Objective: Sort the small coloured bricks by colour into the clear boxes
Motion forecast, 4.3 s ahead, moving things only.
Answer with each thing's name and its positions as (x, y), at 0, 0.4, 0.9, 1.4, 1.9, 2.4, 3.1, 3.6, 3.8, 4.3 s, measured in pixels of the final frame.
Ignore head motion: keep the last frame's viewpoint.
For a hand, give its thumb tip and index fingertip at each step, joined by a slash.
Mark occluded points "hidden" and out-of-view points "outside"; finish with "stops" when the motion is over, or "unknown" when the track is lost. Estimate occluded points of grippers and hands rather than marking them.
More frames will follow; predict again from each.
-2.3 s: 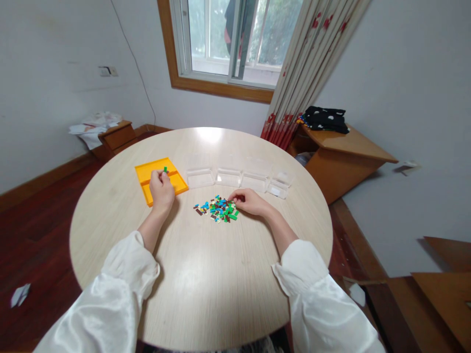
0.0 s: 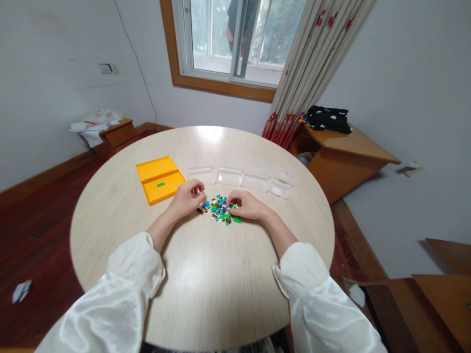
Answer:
small blue brick: hidden hidden (230, 200) (219, 203) (200, 184) (191, 175) (196, 180) hidden hidden hidden
left hand: (202, 193)/(203, 192) (202, 193)/(204, 194) (210, 193)/(211, 195) (221, 201)/(225, 202) (200, 185)/(202, 186) (188, 179)/(191, 179) (192, 179)/(196, 177) (209, 194)/(213, 195) (208, 192)/(210, 193) (202, 188)/(205, 188)
right hand: (230, 211)/(227, 209) (225, 212)/(230, 208) (226, 201)/(226, 202) (219, 203)/(221, 206) (222, 203)/(222, 204) (223, 201)/(223, 203) (220, 202)/(215, 188) (225, 198)/(215, 196) (224, 198)/(216, 196) (224, 199)/(218, 199)

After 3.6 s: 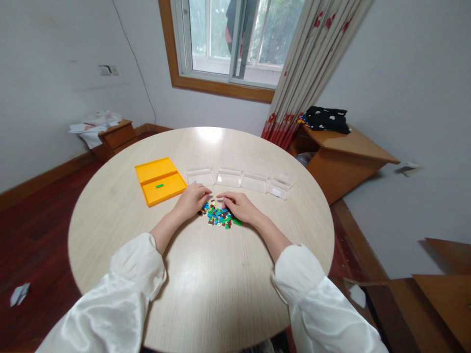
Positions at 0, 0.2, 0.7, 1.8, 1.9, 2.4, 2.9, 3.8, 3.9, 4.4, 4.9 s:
small pale yellow brick: hidden hidden hidden hidden hidden hidden (218, 200) hidden hidden hidden (252, 179)
left hand: (208, 195)/(212, 196) (207, 193)/(209, 194) (201, 189)/(204, 189) (196, 186)/(199, 186) (196, 187)/(199, 186) (197, 186)/(199, 186) (196, 187)/(199, 186) (194, 186)/(198, 187) (194, 186)/(198, 187) (197, 183)/(195, 192) (199, 184)/(196, 194)
right hand: (224, 199)/(214, 197) (223, 199)/(215, 198) (223, 200)/(217, 200) (243, 178)/(238, 168) (243, 178)/(238, 168) (218, 204)/(210, 206) (219, 198)/(217, 200) (266, 169)/(270, 160) (267, 169)/(272, 160) (247, 178)/(244, 178) (231, 202)/(230, 204)

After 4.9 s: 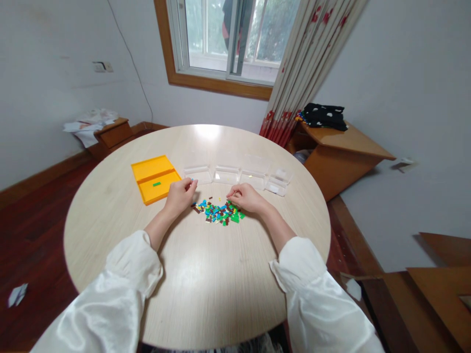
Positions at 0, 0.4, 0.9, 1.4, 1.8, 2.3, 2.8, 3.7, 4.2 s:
left hand: (197, 182)/(194, 192) (194, 180)/(192, 190) (190, 177)/(187, 189) (189, 177)/(185, 189) (189, 177)/(185, 189) (188, 177)/(186, 188) (198, 185)/(198, 189) (199, 207)/(199, 207) (205, 207)/(205, 207)
right hand: (229, 200)/(229, 201) (237, 204)/(236, 205) (236, 204)/(232, 206) (233, 202)/(231, 206) (237, 180)/(236, 182) (259, 169)/(259, 168) (261, 170)/(263, 164) (254, 173)/(256, 164) (253, 174)/(254, 165)

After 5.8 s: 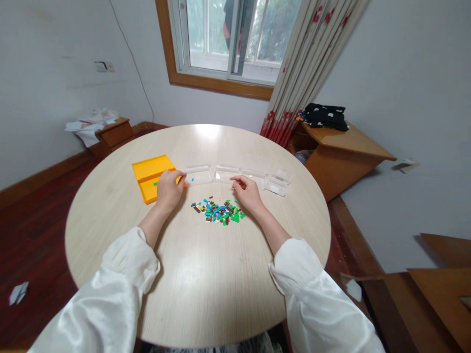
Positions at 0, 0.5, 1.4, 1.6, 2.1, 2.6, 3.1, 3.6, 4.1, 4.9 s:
small blue brick: (185, 175) (198, 181) stops
small dark brown brick: hidden hidden hidden hidden hidden (214, 195) (233, 193) (254, 191) (277, 188) (277, 188)
left hand: (184, 177)/(187, 177) (191, 175)/(189, 162) (208, 197)/(203, 203) (205, 193)/(202, 199) (202, 191)/(199, 198) stops
right hand: (235, 183)/(229, 180) (234, 184)/(227, 181) (227, 195)/(221, 194) (219, 199)/(210, 195) (216, 199)/(210, 201) (219, 198)/(211, 197) (263, 169)/(267, 151) (296, 165)/(296, 156) (299, 165)/(299, 154) (231, 201)/(228, 200)

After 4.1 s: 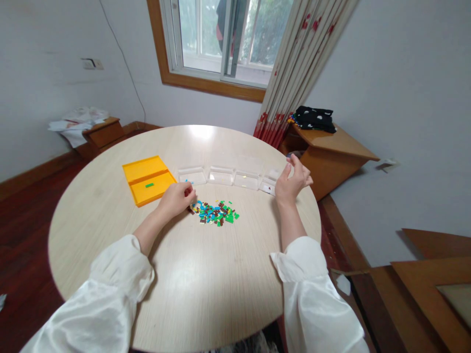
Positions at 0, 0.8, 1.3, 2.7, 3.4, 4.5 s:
left hand: (195, 191)/(190, 198) (195, 191)/(192, 197) (183, 183)/(179, 192) (212, 192)/(213, 196) (158, 172)/(157, 175) (157, 173)/(151, 184)
right hand: (290, 165)/(290, 155) (225, 201)/(222, 200) (231, 187)/(229, 189) (210, 192)/(210, 195) (222, 194)/(219, 196) (217, 200)/(214, 203)

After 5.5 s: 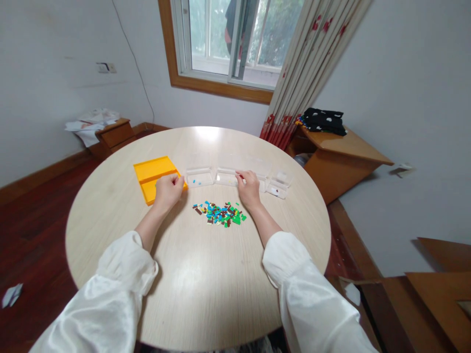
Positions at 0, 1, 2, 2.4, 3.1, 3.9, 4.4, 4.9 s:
small white brick: (236, 174) (236, 183) (228, 182) (224, 181) (236, 186) (240, 180) stops
left hand: (183, 178)/(175, 188) (204, 200)/(208, 203) (196, 180)/(194, 187) (203, 182)/(198, 186) (200, 182)/(197, 194) (208, 204)/(210, 203) (207, 187)/(206, 186) (200, 180)/(195, 176)
right hand: (237, 176)/(233, 174) (230, 180)/(225, 177) (234, 179)/(227, 174) (223, 184)/(219, 181) (229, 181)/(224, 181) (238, 180)/(237, 164) stops

